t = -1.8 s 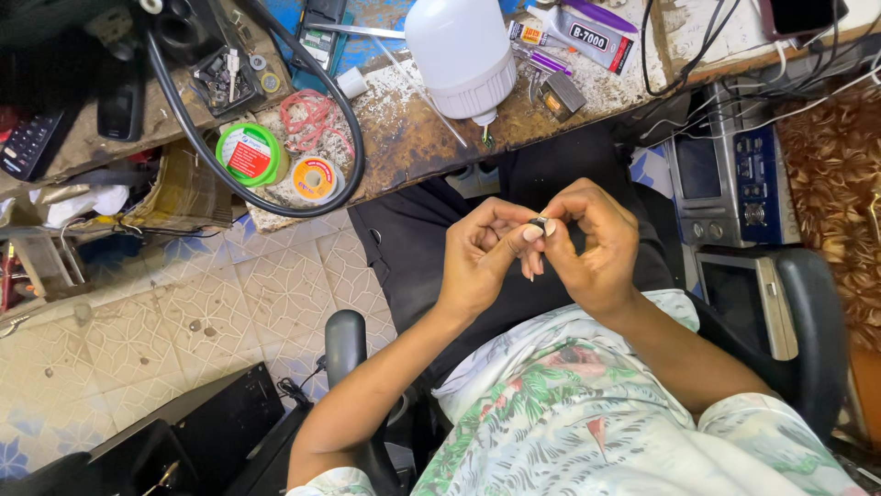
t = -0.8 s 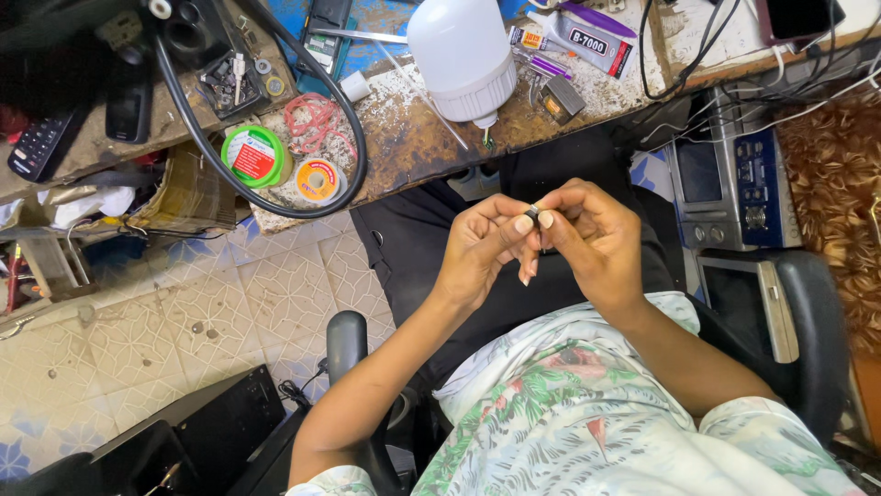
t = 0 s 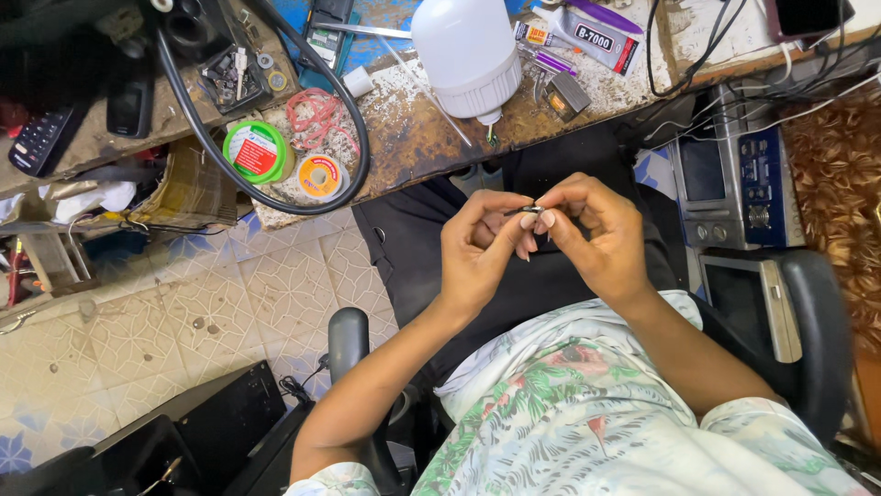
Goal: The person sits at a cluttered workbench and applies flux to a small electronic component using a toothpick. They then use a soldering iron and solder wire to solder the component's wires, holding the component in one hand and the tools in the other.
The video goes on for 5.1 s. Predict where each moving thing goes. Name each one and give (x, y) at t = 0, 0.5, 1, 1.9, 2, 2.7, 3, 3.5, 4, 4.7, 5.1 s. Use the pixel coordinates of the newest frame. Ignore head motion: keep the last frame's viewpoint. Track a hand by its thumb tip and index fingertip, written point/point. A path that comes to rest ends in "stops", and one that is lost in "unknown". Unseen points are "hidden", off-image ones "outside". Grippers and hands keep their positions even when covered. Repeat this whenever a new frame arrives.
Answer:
small black electronic component: (529, 209) (535, 216) (531, 225) (531, 228) (530, 229) (534, 229) (535, 229) (536, 228) (482, 193) (414, 150) (414, 150)
round jar of yellow flux: (263, 157) (263, 157) (263, 157) (263, 157) (263, 157) (263, 157) (263, 157) (263, 157) (263, 157) (263, 157) (278, 146)
green lid with red label: (255, 152) (255, 152) (255, 152) (255, 152) (255, 152) (255, 152) (255, 152) (255, 152) (255, 152) (255, 152) (271, 141)
left hand: (528, 216)/(528, 200) (523, 210)/(541, 198) (526, 219)/(534, 204) (526, 221)/(537, 217) (525, 222)/(536, 219) (529, 225)/(540, 224) (530, 225)/(543, 221) (529, 224)/(542, 220) (438, 159)/(442, 160) (302, 143)/(298, 127) (297, 160)/(242, 122)
right hand: (544, 211)/(539, 204) (543, 212)/(534, 210) (540, 221)/(532, 224) (536, 223)/(536, 231) (540, 226)/(538, 234) (540, 230)/(542, 236) (540, 227)/(544, 237) (541, 225)/(544, 232) (558, 205)/(544, 199) (537, 196)/(532, 203) (484, 231)/(484, 222)

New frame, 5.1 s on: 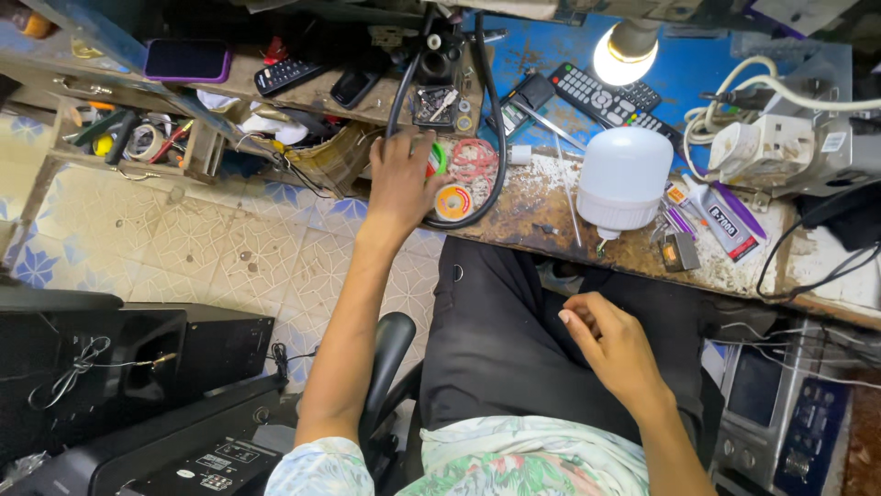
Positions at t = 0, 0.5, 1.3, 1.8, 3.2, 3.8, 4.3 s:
round jar of yellow flux: (434, 163) (443, 173) (529, 216) (527, 224) (510, 265) stops
wooden toothpick: hidden hidden (526, 217) (524, 221) (509, 256) (507, 261) (523, 255)
left hand: (447, 181)/(430, 134) (459, 178)/(442, 131) (425, 154)/(430, 121) (481, 192)/(493, 155) (481, 224)/(539, 255) (491, 229)/(540, 261) (482, 219)/(534, 258)
right hand: (564, 315)/(565, 308) (475, 240)/(484, 200) (505, 245)/(552, 169) (497, 258)/(554, 187) (519, 262)/(518, 263) (510, 265)/(510, 263) (529, 251)/(532, 247)

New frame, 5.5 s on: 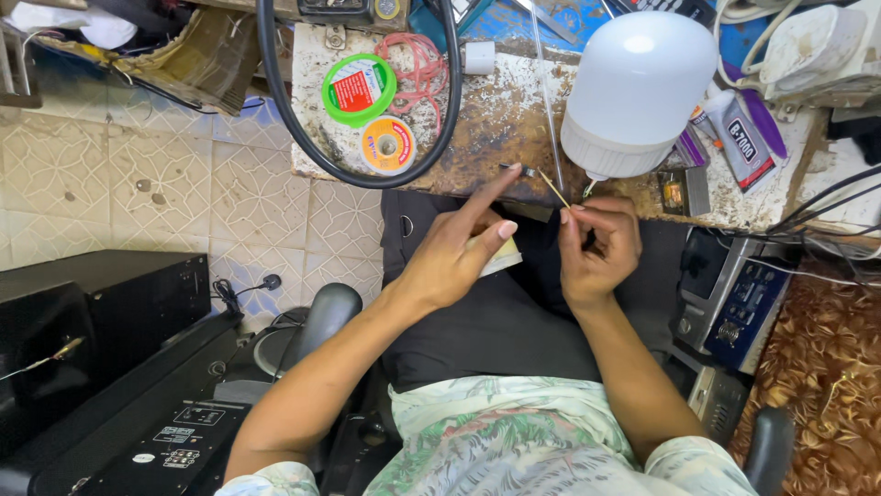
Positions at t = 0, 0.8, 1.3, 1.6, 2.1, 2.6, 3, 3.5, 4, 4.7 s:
round jar of yellow flux: (501, 254) (500, 252) (500, 255) (501, 255) (506, 263) (508, 272) stops
wooden toothpick: (555, 190) (551, 195) (549, 198) (547, 196) (548, 195) (537, 189) (537, 189) (537, 190) (535, 203) (540, 198)
left hand: (506, 229)/(515, 170) (521, 225)/(527, 160) (520, 228)/(528, 163) (519, 225)/(527, 160) (523, 234)/(523, 167) (526, 251)/(519, 175) stops
right hand: (565, 204)/(573, 209) (563, 214)/(570, 213) (560, 216)/(568, 216) (558, 216)/(566, 216) (556, 216)/(563, 216) (542, 209)/(549, 213) (542, 209)/(551, 211) (542, 210)/(548, 214) (537, 220)/(542, 225) (542, 217)/(546, 221)

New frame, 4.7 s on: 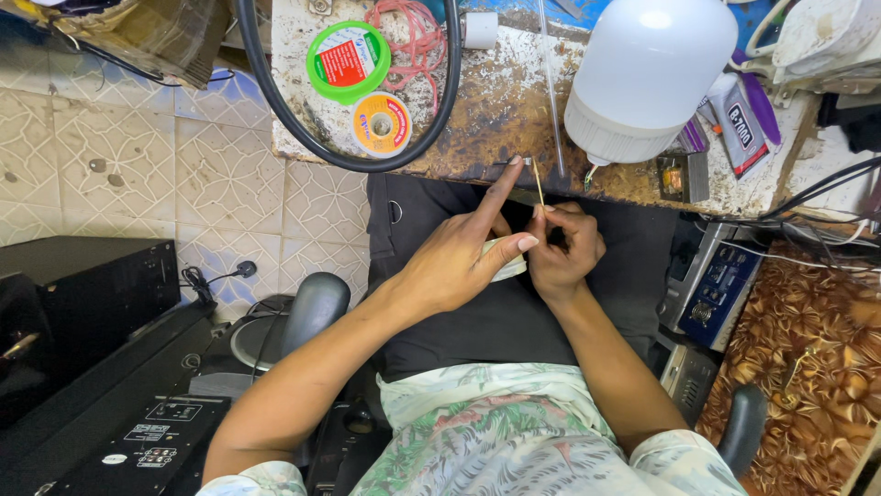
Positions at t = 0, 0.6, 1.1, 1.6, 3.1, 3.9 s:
round jar of yellow flux: (507, 263) (508, 263) (507, 263) (507, 263) (479, 230) (465, 214)
green lid with red label: (347, 61) (347, 61) (347, 61) (347, 61) (347, 61) (347, 35)
wooden toothpick: (538, 183) (536, 190) (537, 189) (539, 190) (472, 235) (454, 219)
left hand: (528, 241)/(518, 159) (529, 242)/(518, 160) (526, 242)/(518, 160) (528, 242)/(517, 159) (434, 179)/(500, 179) (417, 165)/(481, 186)
right hand: (539, 203)/(544, 208) (538, 210)/(544, 216) (539, 211)/(548, 217) (543, 209)/(551, 215) (480, 266)/(475, 253) (337, 81)/outside

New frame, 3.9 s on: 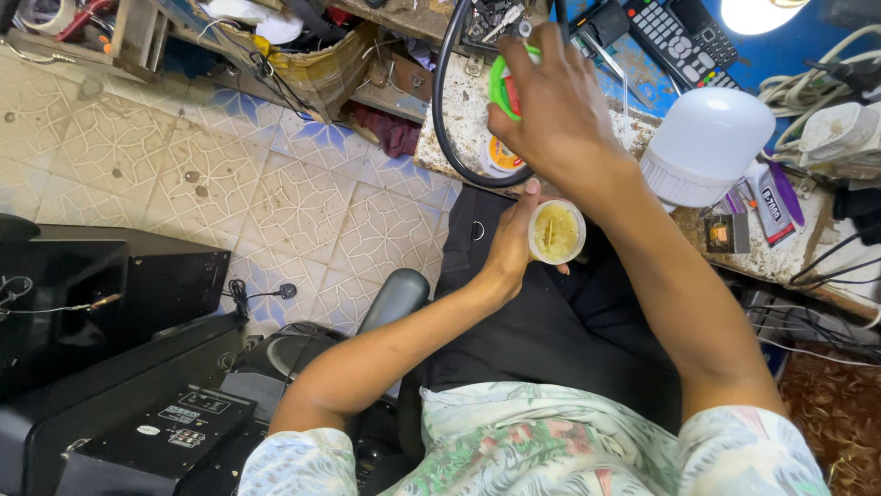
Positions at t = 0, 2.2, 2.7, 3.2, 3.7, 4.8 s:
round jar of yellow flux: (556, 231) (544, 108) stops
green lid with red label: (512, 83) (551, 100) stops
solder wire spool with orange label: (504, 153) (505, 154) (523, 177) (537, 204) (557, 213) (582, 218)
soldering iron: hidden hidden hidden hidden (719, 317) (668, 358)
left hand: (533, 181)/(572, 211) (525, 162)/(514, 119) (565, 186)/(536, 148) (587, 219)/(570, 204) (605, 215)/(585, 200) (595, 209)/(597, 197)

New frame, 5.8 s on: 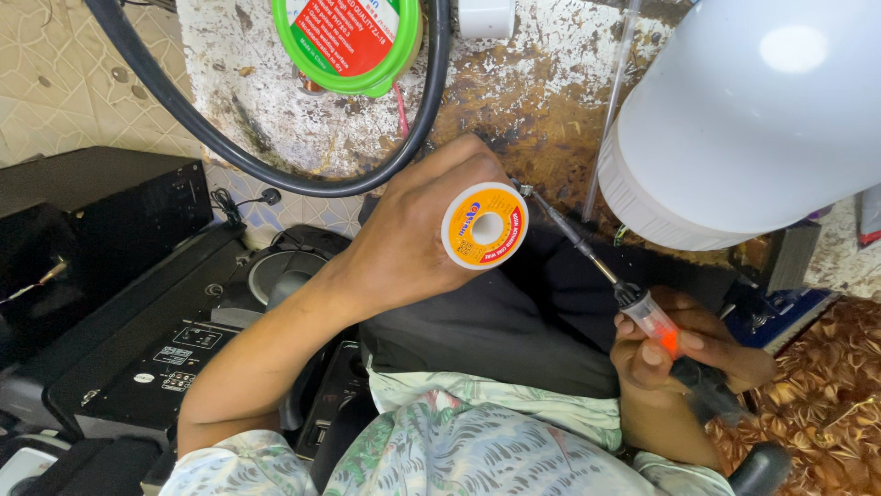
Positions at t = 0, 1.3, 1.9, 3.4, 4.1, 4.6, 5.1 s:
soldering iron: (647, 318) (660, 308) (659, 301) (653, 306) stops
left hand: (502, 218)/(494, 215) (504, 213)/(501, 214) (504, 213)/(504, 215) (507, 221)/(512, 216) (511, 217)/(512, 218) (510, 217)/(518, 214) (507, 218)/(517, 212)
right hand: (667, 343)/(638, 323) (684, 334)/(666, 321) (668, 326)/(646, 310) (669, 334)/(627, 331) (671, 334)/(626, 332) (663, 332)/(637, 322) (660, 327)/(631, 324)

